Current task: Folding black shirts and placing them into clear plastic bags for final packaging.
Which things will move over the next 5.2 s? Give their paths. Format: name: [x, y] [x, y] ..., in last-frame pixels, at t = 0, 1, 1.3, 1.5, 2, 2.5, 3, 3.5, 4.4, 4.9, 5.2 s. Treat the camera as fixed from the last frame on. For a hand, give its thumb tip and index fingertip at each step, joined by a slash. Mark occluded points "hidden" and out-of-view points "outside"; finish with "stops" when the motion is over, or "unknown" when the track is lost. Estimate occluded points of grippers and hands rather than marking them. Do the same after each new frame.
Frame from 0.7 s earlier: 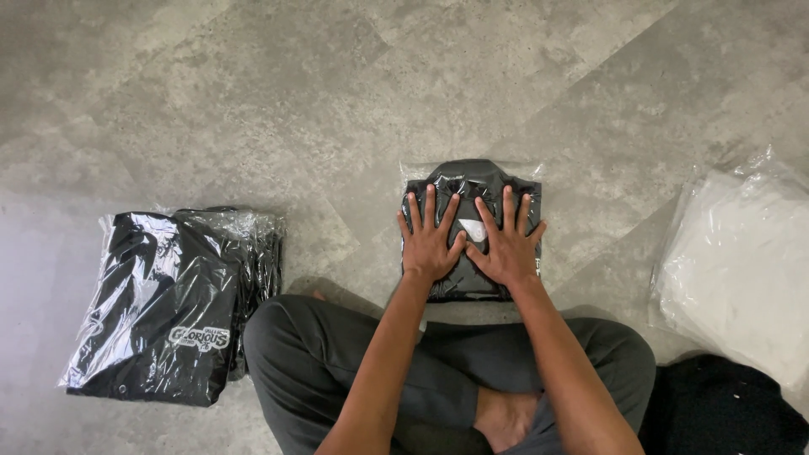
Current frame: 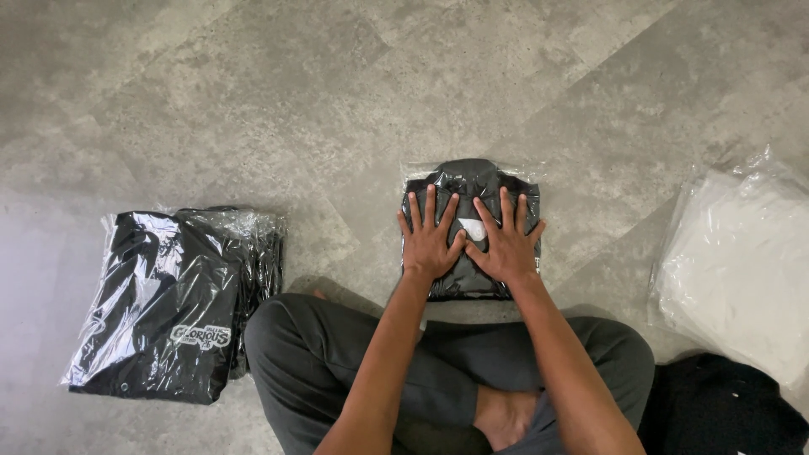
black shirt in clear plastic bag: [471, 233] [470, 232] [471, 233] [475, 233] [475, 235] [247, 203] [209, 286] [187, 299] [199, 297] [201, 295] [219, 290]
left hand: [462, 233]/[455, 196] [461, 232]/[455, 195] [461, 233]/[455, 196] [458, 234]/[445, 198] [413, 215]/[413, 232] [142, 182]/[139, 189] [136, 292]/[141, 299] [148, 309]/[114, 280] [163, 302]/[144, 274] [170, 297]/[146, 269] [171, 303]/[171, 263]
right hand: [469, 246]/[477, 201] [469, 242]/[476, 200] [468, 244]/[475, 201] [484, 237]/[500, 195] [505, 223]/[524, 226] [299, 199]/[286, 203] [230, 269]/[261, 239] [172, 322]/[158, 270] [179, 316]/[178, 267] [188, 313]/[184, 264] [260, 316]/[244, 266]

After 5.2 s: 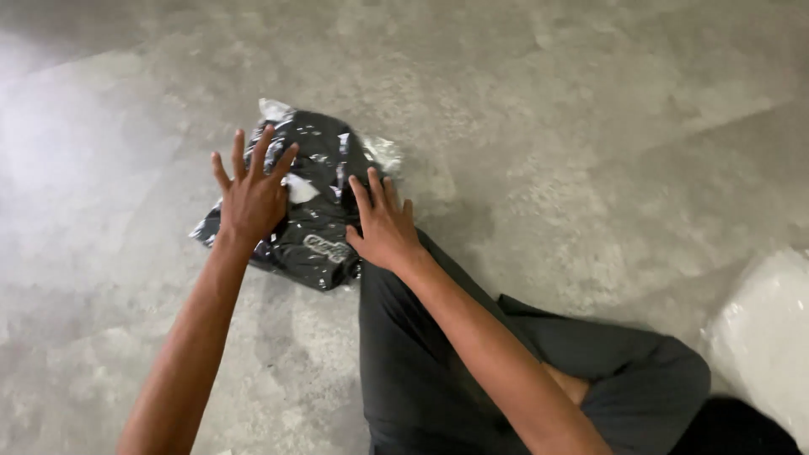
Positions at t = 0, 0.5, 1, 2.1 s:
folded black shirt with white logos: [740, 436] [740, 436] outside outside
left hand: [275, 187]/[293, 149] [593, 372]/[623, 372] outside outside/[632, 442]
right hand: [351, 227]/[354, 176] [617, 381]/[623, 365] outside outside

